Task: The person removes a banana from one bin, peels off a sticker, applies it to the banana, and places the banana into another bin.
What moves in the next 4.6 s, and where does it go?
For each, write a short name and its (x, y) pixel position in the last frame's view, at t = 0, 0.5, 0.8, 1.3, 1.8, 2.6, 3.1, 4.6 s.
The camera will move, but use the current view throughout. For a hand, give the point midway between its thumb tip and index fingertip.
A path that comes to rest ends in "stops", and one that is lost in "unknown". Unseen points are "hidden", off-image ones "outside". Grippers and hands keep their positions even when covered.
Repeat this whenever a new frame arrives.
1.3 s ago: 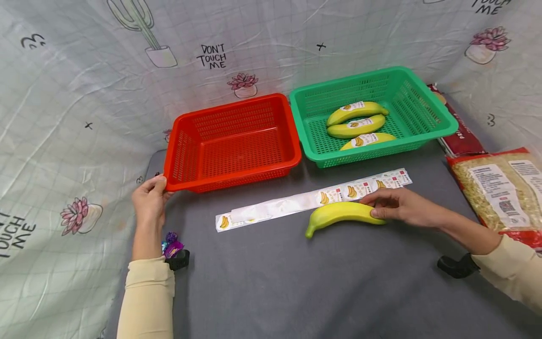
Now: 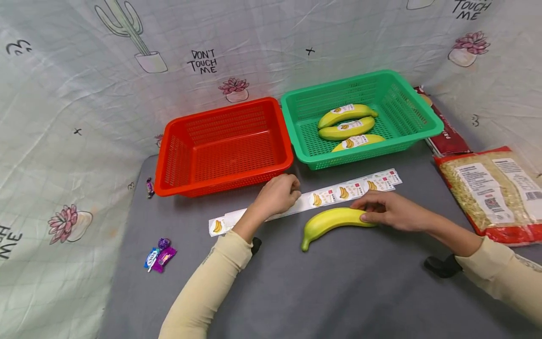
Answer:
left hand: (297, 191) (300, 199) (300, 198) (301, 196) (302, 195) (303, 196) (300, 198) (315, 191)
right hand: (355, 215) (355, 213) (355, 214) (355, 214) (332, 181) (319, 189) stops

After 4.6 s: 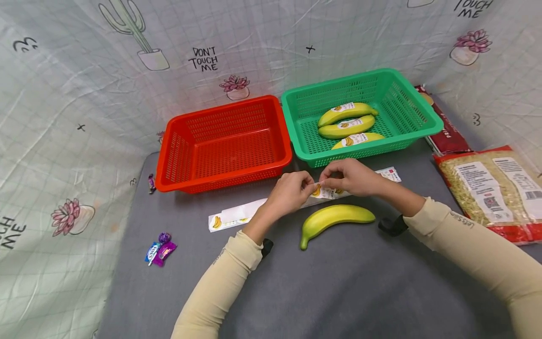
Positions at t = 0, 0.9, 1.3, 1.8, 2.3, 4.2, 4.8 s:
banana label sticker: (324, 191) (328, 198) (336, 210) stops
left hand: (313, 188) (316, 201) (320, 212) (322, 207) (329, 214) (329, 210) (330, 207)
right hand: (321, 185) (341, 202) (347, 217) (345, 214) (345, 212) unknown

